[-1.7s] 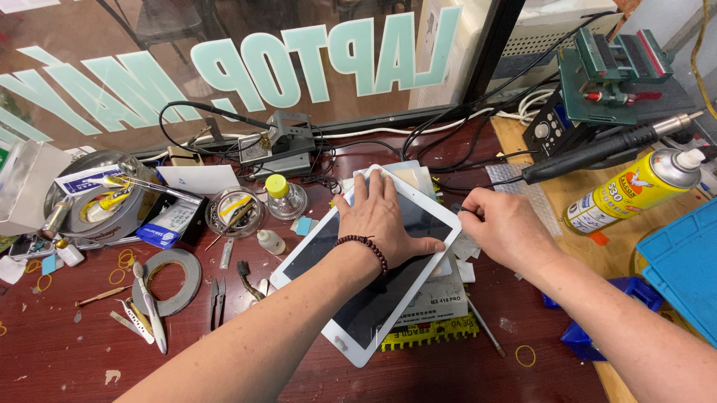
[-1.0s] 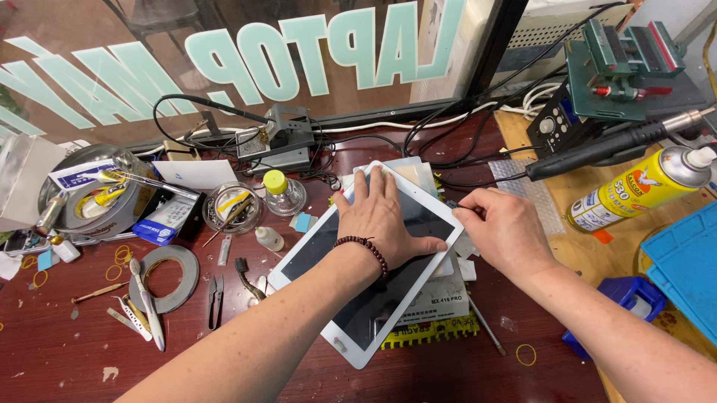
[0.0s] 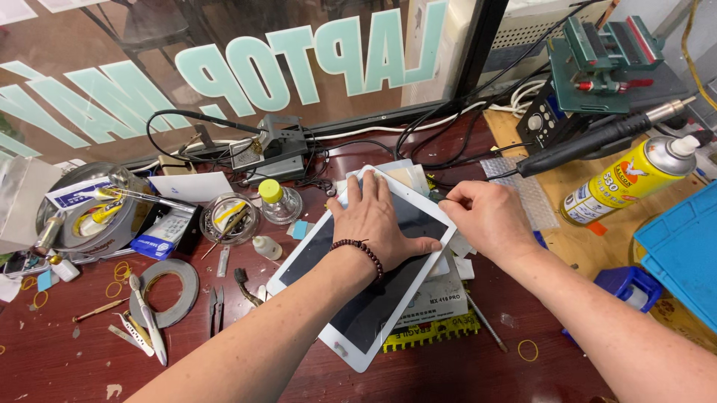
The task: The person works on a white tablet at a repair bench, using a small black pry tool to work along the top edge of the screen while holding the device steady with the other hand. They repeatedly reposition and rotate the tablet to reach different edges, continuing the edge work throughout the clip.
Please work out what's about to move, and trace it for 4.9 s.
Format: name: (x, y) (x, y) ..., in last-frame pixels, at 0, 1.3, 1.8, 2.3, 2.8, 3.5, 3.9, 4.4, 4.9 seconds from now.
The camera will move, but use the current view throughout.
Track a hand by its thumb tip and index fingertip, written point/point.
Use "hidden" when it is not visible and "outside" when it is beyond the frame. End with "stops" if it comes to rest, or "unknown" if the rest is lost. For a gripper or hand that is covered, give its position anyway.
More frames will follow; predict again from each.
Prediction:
small black pry blade: (441, 198) (429, 191) (420, 189) (403, 177) (400, 174) (383, 167) (381, 165) (411, 146) (414, 155)
left hand: (437, 254)/(373, 175) (436, 252)/(372, 174) (433, 254)/(369, 173) (435, 256)/(371, 176) (436, 255)/(370, 174) (433, 256)/(369, 174) (432, 257)/(371, 176) (372, 213)/(320, 182) (367, 203)/(346, 208)
right hand: (442, 204)/(449, 204) (435, 198)/(440, 198) (426, 197)/(432, 194) (407, 183)/(413, 181) (405, 183)/(413, 188) (389, 171)/(398, 172) (386, 169)/(394, 170) (415, 152)/(417, 160) (429, 175)/(429, 171)

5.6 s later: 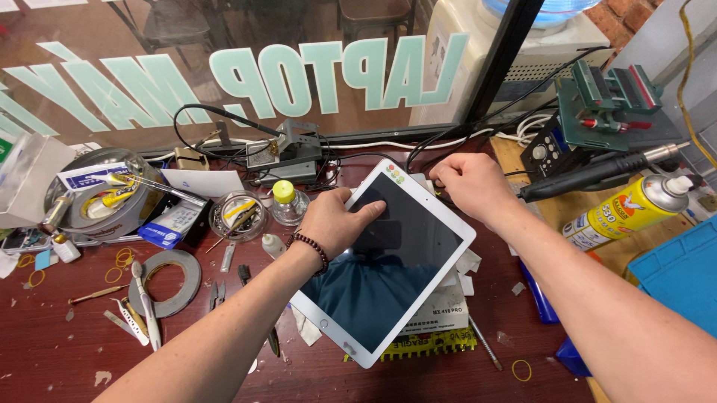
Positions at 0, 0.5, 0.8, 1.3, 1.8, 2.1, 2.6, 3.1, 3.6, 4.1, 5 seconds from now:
white tablet: (379, 260) (372, 244) (389, 242) (387, 258) stops
small black pry blade: (432, 182) (488, 161) (473, 172) (441, 205) (439, 204) (439, 205) (428, 201) (426, 201) (422, 200) stops
left hand: (381, 208)/(358, 212) (328, 197)/(340, 210) (336, 229)/(350, 233) (350, 269)/(358, 277) (307, 247)/(324, 248) (322, 237)/(317, 233) (344, 224)/(334, 197) (349, 223)/(332, 193) (355, 223)/(328, 186) stops
right hand: (429, 171)/(429, 175) (484, 166)/(486, 146) (472, 181)/(473, 174) (450, 211)/(453, 205) (445, 211)/(450, 206) (445, 212)/(448, 205) (435, 205)/(435, 197) (433, 204)/(438, 202) (430, 204)/(434, 200) (428, 205)/(434, 201) (424, 202)/(428, 199)

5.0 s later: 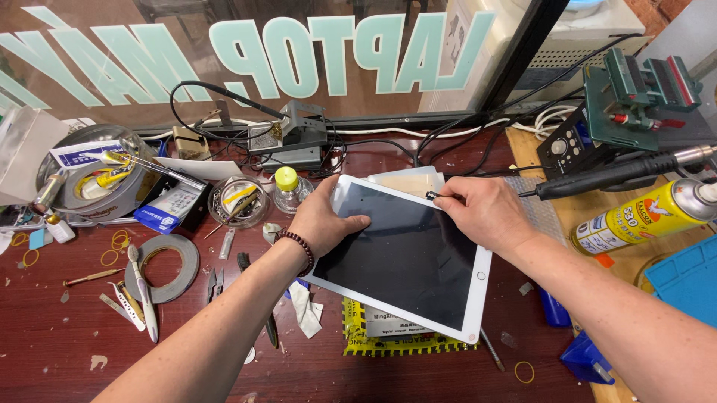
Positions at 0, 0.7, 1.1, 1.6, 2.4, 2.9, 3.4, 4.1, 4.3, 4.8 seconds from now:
small black pry blade: (432, 196) (427, 194) (422, 191) (413, 189) (392, 182) (373, 177) (360, 174) (405, 188) (428, 196) (471, 206)
left hand: (368, 222)/(338, 174) (364, 223)/(341, 188) (364, 221)/(343, 186) (365, 222)/(344, 185) (364, 223)/(341, 188) (364, 222)/(341, 187) (363, 222)/(341, 186) (362, 223)/(332, 190) stops
right hand: (439, 200)/(443, 197) (435, 200)/(442, 194) (428, 195)/(432, 192) (416, 193)/(421, 190) (396, 186)/(402, 184) (378, 180)/(382, 177) (365, 177)/(369, 175) (411, 194)/(417, 189) (432, 202)/(437, 197) (476, 213)/(478, 207)

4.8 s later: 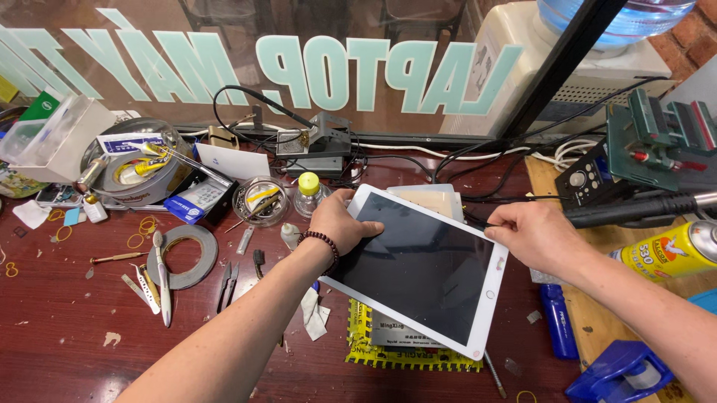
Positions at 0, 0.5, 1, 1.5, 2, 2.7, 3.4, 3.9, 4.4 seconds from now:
small black pry blade: (485, 226) (501, 250) (498, 255) (492, 253) stops
left hand: (381, 230)/(353, 193) (388, 222)/(363, 178) (446, 211)/(443, 209) (443, 191)/(433, 192) (417, 206)/(416, 206) (402, 203)/(401, 201) (412, 198)/(410, 196) (390, 197)/(391, 198) (387, 192)/(394, 185)
right hand: (489, 233)/(492, 228) (500, 259)/(495, 263) (500, 265)/(496, 270) (492, 262)/(488, 269) (491, 262)/(487, 269) (491, 260)/(488, 266) stops

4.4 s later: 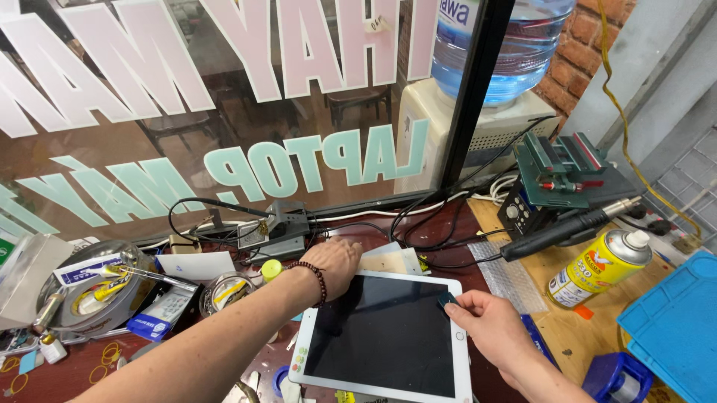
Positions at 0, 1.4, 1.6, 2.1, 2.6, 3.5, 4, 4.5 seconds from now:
left hand: (343, 266)/(349, 257) (347, 256)/(352, 254) (349, 244)/(350, 251) (368, 263)/(365, 263) (359, 267)/(360, 268) (370, 248)/(364, 252) (375, 268)/(375, 271) (371, 238)/(367, 241)

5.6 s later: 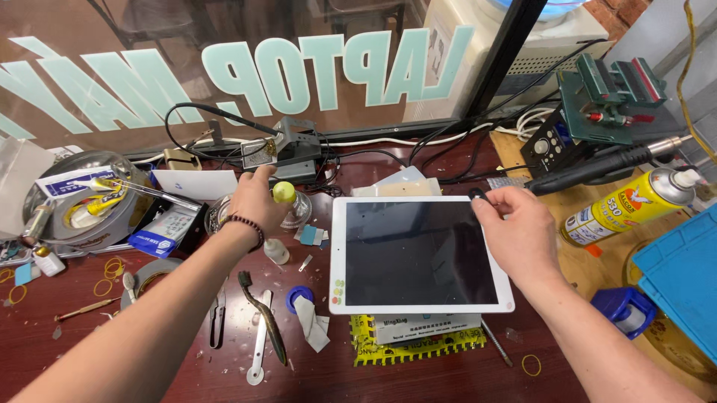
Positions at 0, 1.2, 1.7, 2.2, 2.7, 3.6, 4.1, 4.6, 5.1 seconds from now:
small black pry blade: (477, 196) (402, 192) (326, 164) (284, 186) (296, 177) (322, 158) (427, 188) (424, 190) (424, 194)
yellow bottle cap: (283, 193) (277, 187) (243, 265) (255, 263) stops
left hand: (289, 205)/(273, 166) (288, 203)/(274, 179) (252, 275)/(236, 254) (246, 262)/(239, 243) (254, 209)/(249, 194) (285, 210)/(287, 203) (364, 238)/(351, 234) (362, 239)/(355, 234) (372, 241)/(352, 232)
right hand: (475, 204)/(484, 206) (402, 198)/(404, 205) (334, 175)/(335, 170) (292, 193)/(296, 187) (294, 187)/(291, 184) (332, 163)/(338, 161) (437, 192)/(439, 186) (433, 192)/(436, 188) (430, 195)/(434, 190)

